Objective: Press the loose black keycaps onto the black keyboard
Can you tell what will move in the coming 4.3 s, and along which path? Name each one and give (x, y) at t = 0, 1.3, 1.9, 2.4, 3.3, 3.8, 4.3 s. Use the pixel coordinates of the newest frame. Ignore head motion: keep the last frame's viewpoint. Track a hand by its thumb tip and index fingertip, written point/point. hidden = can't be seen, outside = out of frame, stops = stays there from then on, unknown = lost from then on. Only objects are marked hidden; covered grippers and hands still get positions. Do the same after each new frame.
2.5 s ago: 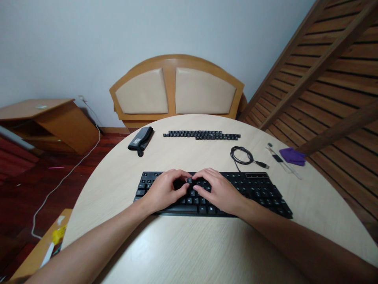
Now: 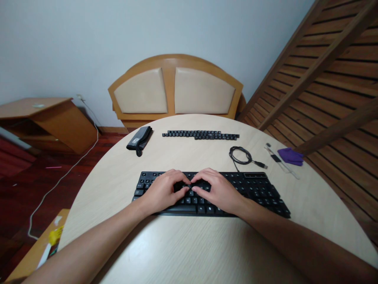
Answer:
left hand: (187, 188)/(190, 186) (188, 188)/(190, 186) (188, 188)/(188, 186) (187, 188)/(188, 187) (187, 188)/(187, 189) (186, 189)/(189, 186) (190, 190)/(191, 173)

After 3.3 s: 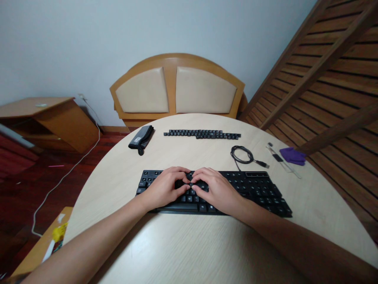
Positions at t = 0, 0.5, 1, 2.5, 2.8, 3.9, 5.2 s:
black keycap: (197, 136) (197, 136) (197, 136) (202, 168) (200, 184) stops
left hand: (189, 187)/(189, 187) (188, 187)/(190, 185) (192, 189)/(193, 172) (191, 188)/(194, 172) (194, 187)/(198, 178) (194, 192)/(198, 181) (194, 191)/(196, 185)
right hand: (194, 186)/(191, 184) (195, 186)/(193, 184) (196, 181)/(193, 178) (203, 169)/(199, 168) (203, 186)/(196, 183) stops

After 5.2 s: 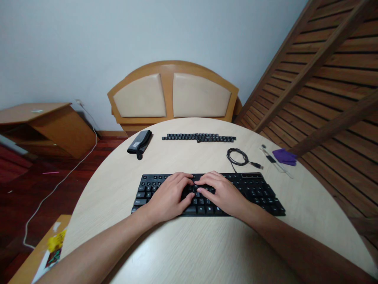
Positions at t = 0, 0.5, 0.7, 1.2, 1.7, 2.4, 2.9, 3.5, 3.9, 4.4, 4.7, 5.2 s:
right hand: (198, 190)/(194, 186) (198, 189)/(194, 186) (197, 189)/(194, 185) (198, 189)/(194, 185) (198, 190)/(192, 187) (197, 190)/(193, 188) (198, 189)/(196, 189) (197, 190)/(194, 191) (199, 192)/(193, 193) (197, 193)/(193, 195) (202, 159)/(197, 153) (200, 145)/(198, 142)

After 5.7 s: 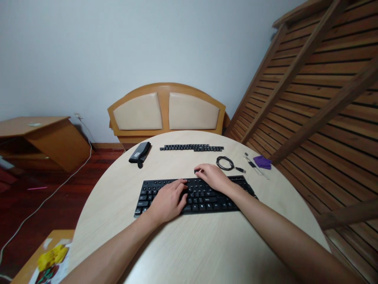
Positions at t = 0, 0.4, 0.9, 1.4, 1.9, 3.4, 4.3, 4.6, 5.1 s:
black keycap: (196, 172) (196, 186) (195, 189) (194, 189) (195, 189) (194, 193) (194, 194) (194, 194) hidden
right hand: (197, 173)/(193, 171) (197, 188)/(194, 186) (197, 191)/(191, 188) (196, 190)/(192, 188) (197, 190)/(192, 188) (197, 195)/(193, 193) (199, 195)/(192, 193) (200, 196)/(192, 192) (198, 215)/(192, 190)

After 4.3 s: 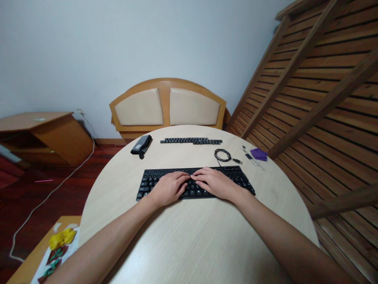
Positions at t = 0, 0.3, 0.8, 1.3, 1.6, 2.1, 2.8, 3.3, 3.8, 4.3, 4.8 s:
right hand: (197, 182)/(190, 180) (197, 183)/(190, 179) (196, 199)/(190, 178) (197, 200)/(190, 178) (197, 198)/(189, 178) (197, 198)/(190, 178) (197, 198)/(190, 178) (197, 197)/(190, 177) (196, 199)/(191, 180) (195, 149)/(194, 140) (197, 151)/(196, 149)

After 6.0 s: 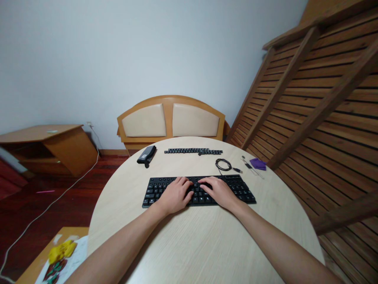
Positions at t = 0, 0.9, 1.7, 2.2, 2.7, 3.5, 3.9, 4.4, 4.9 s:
left hand: (193, 192)/(194, 186) (193, 192)/(194, 187) (196, 195)/(200, 184) (198, 207)/(200, 184) (196, 213)/(200, 186) stops
right hand: (201, 185)/(197, 183) (201, 184)/(200, 185) (202, 185)/(198, 184) (201, 185)/(199, 184) (207, 211)/(198, 186) (205, 209)/(197, 187) (205, 209)/(199, 190) stops

